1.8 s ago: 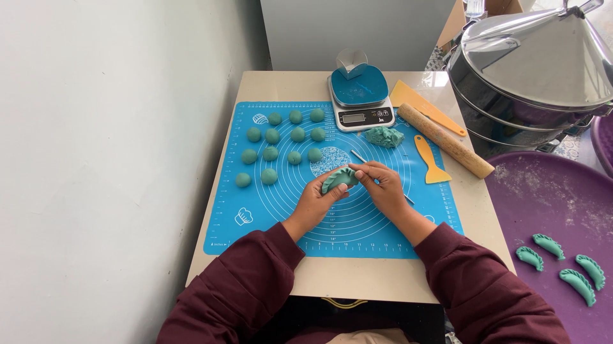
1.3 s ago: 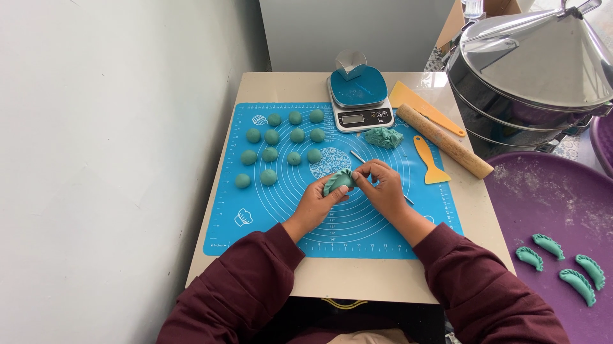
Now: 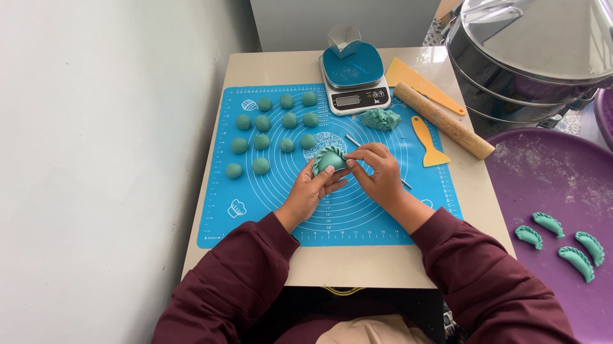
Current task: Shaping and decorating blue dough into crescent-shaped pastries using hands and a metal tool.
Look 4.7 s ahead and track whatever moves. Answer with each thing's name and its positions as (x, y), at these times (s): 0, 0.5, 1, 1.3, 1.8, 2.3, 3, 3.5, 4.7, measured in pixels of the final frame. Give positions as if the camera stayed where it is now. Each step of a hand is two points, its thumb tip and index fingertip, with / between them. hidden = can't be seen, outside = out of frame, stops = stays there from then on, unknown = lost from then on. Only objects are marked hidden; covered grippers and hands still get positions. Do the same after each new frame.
left hand: (333, 167)/(335, 151) (336, 169)/(338, 151) (340, 171)/(340, 152) (340, 171)/(343, 160) stops

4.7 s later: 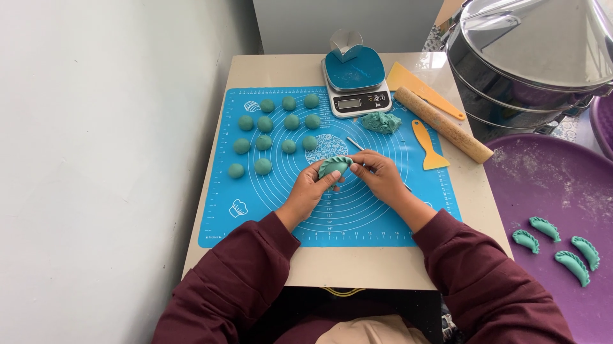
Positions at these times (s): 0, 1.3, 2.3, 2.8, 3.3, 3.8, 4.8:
teal crescent dough pastry: (334, 167) (320, 154) (331, 161) stops
thin metal sculpting tool: (379, 164) (378, 163) (391, 149) (389, 150) (388, 149) (393, 150) (386, 152)
left hand: (339, 173)/(340, 160) (325, 162)/(323, 147) (332, 165)/(333, 156) (332, 164)/(333, 158) stops
right hand: (350, 162)/(343, 157) (379, 164)/(387, 165) (380, 152)/(387, 148) (377, 153)/(385, 149) (375, 154)/(382, 149) (383, 153)/(386, 150) (374, 158)/(372, 150)

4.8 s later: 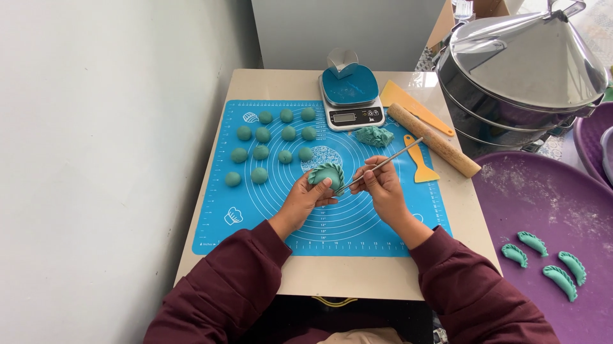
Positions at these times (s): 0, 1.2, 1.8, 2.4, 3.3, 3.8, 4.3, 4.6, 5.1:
teal crescent dough pastry: (328, 177) (331, 181) (333, 186) (335, 189) (336, 191) (339, 196) (339, 198) (340, 194) (342, 200)
thin metal sculpting tool: (379, 165) (390, 157) (387, 160) (384, 157) (384, 157) (385, 157) (379, 158) (392, 155) (380, 156)
left hand: (330, 180)/(331, 173) (332, 181)/(335, 175) (336, 185)/(339, 180) (338, 188)/(342, 185) (339, 191)/(344, 187) (341, 193)/(344, 191) (341, 192)/(344, 193) (343, 189)/(347, 187) (345, 195)/(349, 195)
right hand: (367, 170)/(366, 163) (381, 161)/(382, 159) (375, 165)/(376, 163) (375, 164)/(371, 160) (371, 165)/(373, 161) (375, 164)/(375, 162) (368, 168)/(369, 165) (382, 161)/(382, 158) (369, 169)/(370, 165)

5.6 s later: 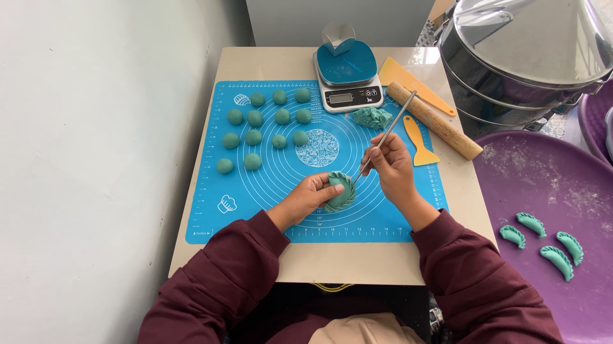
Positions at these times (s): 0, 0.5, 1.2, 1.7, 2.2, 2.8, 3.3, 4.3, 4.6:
thin metal sculpting tool: (384, 138) (377, 138) (372, 138) (377, 139) (371, 143) (379, 139) (383, 139) stops
left hand: (343, 186)/(348, 183) (344, 189)/(351, 179) (340, 189)/(344, 169) (345, 190)/(351, 184) (345, 190)/(352, 173) (339, 193)/(344, 172) (340, 191)/(345, 171) (341, 186)/(341, 173) (337, 181)/(335, 167)
right hand: (374, 147)/(372, 143) (365, 153)/(364, 150) (363, 154)/(361, 150) (368, 153)/(363, 149) (362, 156)/(359, 150) (368, 151)/(366, 147) (374, 147)/(371, 144) (379, 144)/(375, 141) (379, 144)/(375, 141)

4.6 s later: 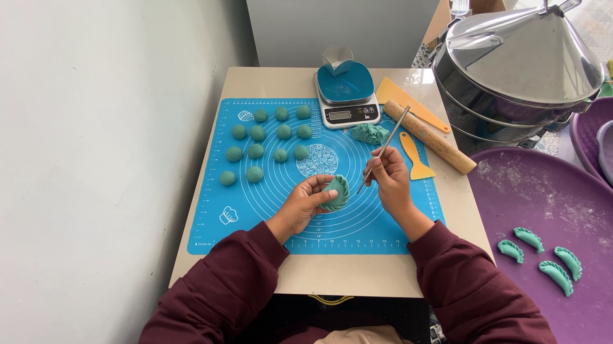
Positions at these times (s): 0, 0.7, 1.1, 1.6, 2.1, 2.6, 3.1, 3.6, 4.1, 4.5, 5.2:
teal crescent dough pastry: (335, 193) (327, 186) (325, 183) (329, 192) (331, 195) (332, 198) (334, 202) (333, 201) (328, 196) (331, 202) (329, 194)
left hand: (336, 193)/(335, 180) (331, 185)/(325, 175) (328, 185)/(324, 172) (332, 194)/(329, 180) (336, 196)/(333, 174) (335, 195)/(340, 178) (336, 197)/(343, 183) (336, 198)/(343, 183) (336, 199)/(338, 180) (340, 202)/(344, 185) (335, 195)/(335, 184)
right hand: (376, 157)/(372, 155) (375, 157)/(372, 154) (375, 156)/(373, 154) (375, 158)/(375, 152) (372, 159)/(373, 153) (369, 161)/(369, 153) (366, 163)/(367, 156) (365, 164)/(366, 159) (378, 158)/(378, 154) stops

